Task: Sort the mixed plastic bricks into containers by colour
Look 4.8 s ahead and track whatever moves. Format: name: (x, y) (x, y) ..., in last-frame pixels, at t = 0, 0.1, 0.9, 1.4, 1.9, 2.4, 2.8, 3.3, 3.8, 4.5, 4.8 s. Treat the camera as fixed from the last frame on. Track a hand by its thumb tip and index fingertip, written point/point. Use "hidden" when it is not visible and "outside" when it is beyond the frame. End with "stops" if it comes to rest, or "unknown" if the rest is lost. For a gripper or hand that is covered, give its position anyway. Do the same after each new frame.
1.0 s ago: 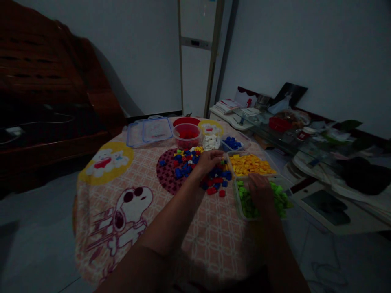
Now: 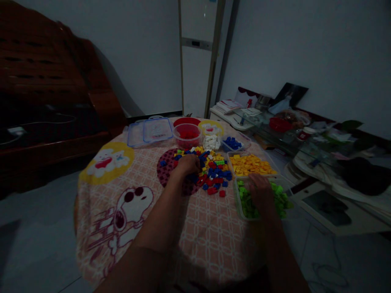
left hand: (197, 172)/(199, 171) (197, 172)/(198, 171) (207, 164)/(208, 164) (217, 160)/(219, 155) (199, 173)/(202, 171) (198, 170)/(202, 170) (219, 164)/(222, 159) (205, 157)/(208, 155) (204, 169)/(206, 168) (210, 162)/(210, 163) (227, 163)/(228, 155)

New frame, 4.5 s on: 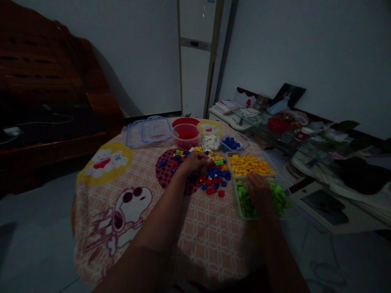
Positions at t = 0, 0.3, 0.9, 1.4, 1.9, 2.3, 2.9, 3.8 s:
left hand: (208, 162)/(209, 163) (225, 163)/(227, 155) (222, 175)/(228, 170) (199, 170)/(203, 169) (216, 171)/(218, 168) (219, 168)/(221, 163) (211, 170)/(214, 170) (192, 173)/(195, 173)

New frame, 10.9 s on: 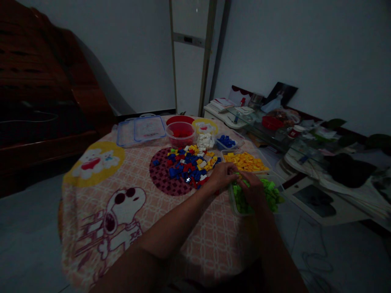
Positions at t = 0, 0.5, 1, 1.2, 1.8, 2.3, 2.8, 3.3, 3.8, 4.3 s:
left hand: (237, 177)/(237, 174) (238, 182)/(242, 177) (200, 154)/(203, 151) (196, 157)/(198, 156) (201, 160)/(201, 159) (227, 169)/(232, 162) (227, 172)/(231, 173) stops
right hand: (239, 178)/(236, 173) (247, 171)/(245, 167) (250, 173)/(247, 167) (248, 176)/(244, 172) (249, 177)/(244, 173) (249, 177)/(244, 173) (233, 167)/(228, 163) (243, 165)/(239, 163) (252, 161)/(248, 161) (253, 161)/(252, 159)

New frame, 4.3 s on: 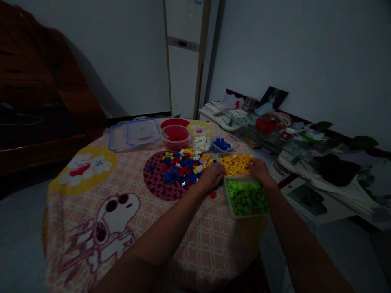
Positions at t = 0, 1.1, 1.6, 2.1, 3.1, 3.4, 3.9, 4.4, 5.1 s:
left hand: (223, 174)/(226, 176) (222, 174)/(226, 176) (219, 172)/(223, 172) (192, 165)/(195, 163) (197, 164)/(199, 163) (198, 165)/(202, 163) (221, 170)/(228, 163) (194, 161)/(198, 160) (191, 165)/(193, 164)
right hand: (248, 164)/(247, 161) (244, 164)/(245, 165) stops

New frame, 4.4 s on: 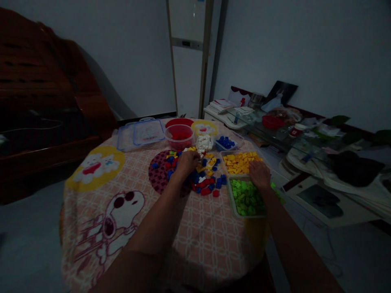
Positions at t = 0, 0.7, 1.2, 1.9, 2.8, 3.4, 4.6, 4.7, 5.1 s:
left hand: (197, 160)/(201, 158) (194, 163)/(197, 163) (206, 159)/(207, 157) (211, 163)/(215, 160) (211, 162)/(212, 161) (226, 169)/(231, 164) (199, 162)/(203, 161) (203, 162)/(205, 161) (221, 167)/(224, 166)

